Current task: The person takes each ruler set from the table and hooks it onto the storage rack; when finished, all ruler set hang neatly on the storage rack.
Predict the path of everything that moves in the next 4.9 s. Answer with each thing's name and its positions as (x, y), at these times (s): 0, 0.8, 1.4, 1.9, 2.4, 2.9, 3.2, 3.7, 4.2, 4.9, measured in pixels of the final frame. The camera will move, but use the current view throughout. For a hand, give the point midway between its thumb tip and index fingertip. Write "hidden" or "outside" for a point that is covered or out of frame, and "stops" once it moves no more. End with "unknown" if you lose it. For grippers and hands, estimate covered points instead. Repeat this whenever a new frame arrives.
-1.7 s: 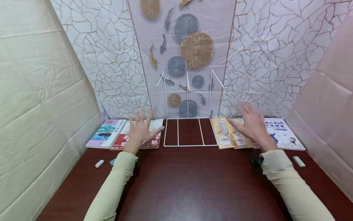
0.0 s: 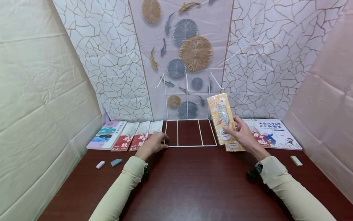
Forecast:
yellow packaged ruler set: (222, 118) (221, 116) (218, 112) (214, 106) (211, 104) stops
yellow packaged ruler set: (234, 138) (234, 138) (234, 138) (234, 138) (234, 138) (234, 138) (232, 136) (236, 122) (233, 116) (223, 116)
right hand: (228, 122) (225, 116) (223, 114) (219, 108) (229, 114) (234, 134) (236, 133) (240, 119) (238, 116) (226, 115)

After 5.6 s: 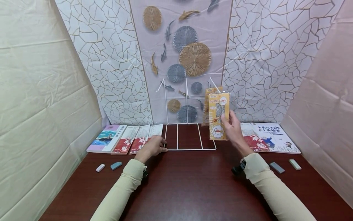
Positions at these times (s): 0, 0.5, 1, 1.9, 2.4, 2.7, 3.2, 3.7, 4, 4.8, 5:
red and white packaged ruler set: (252, 137) (252, 137) (252, 137) (248, 133) (246, 116) (247, 106) (213, 113) (190, 122) (190, 121) (188, 111) (188, 111)
right hand: (224, 113) (224, 114) (247, 127) (254, 129) (251, 114) (250, 106) (218, 114) (196, 122) (195, 121) (198, 120) (201, 128)

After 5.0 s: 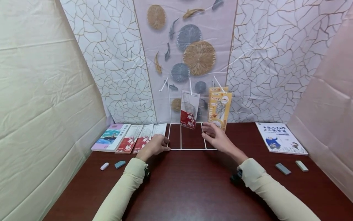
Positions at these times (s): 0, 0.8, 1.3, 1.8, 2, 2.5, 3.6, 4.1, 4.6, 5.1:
red and white packaged ruler set: (157, 136) (161, 141) (161, 141) (163, 140) (163, 140) (165, 130) (190, 123) (193, 122) (192, 117) (192, 116)
left hand: (174, 144) (166, 143) (167, 142) (167, 137) (164, 134) (163, 125) (187, 123) (189, 122) (190, 118) (168, 126)
right hand: (205, 128) (220, 143) (219, 142) (220, 141) (220, 142) stops

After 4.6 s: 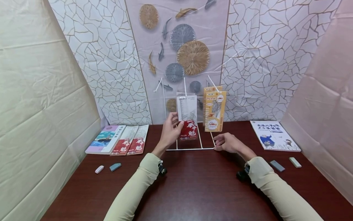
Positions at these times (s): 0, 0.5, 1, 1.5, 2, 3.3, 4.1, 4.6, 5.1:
red and white packaged ruler set: (138, 139) (138, 139) (141, 139) (147, 142) (150, 143) (156, 117) (157, 115) (161, 112) (159, 110)
left hand: (185, 118) (164, 126) (153, 140) (153, 140) (153, 139) (155, 116) (156, 113) (159, 110) (156, 111)

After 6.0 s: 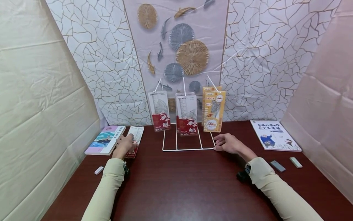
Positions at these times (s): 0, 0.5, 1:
red and white packaged ruler set: (133, 142) (137, 133) (137, 116)
left hand: (139, 142) (136, 127) (138, 114)

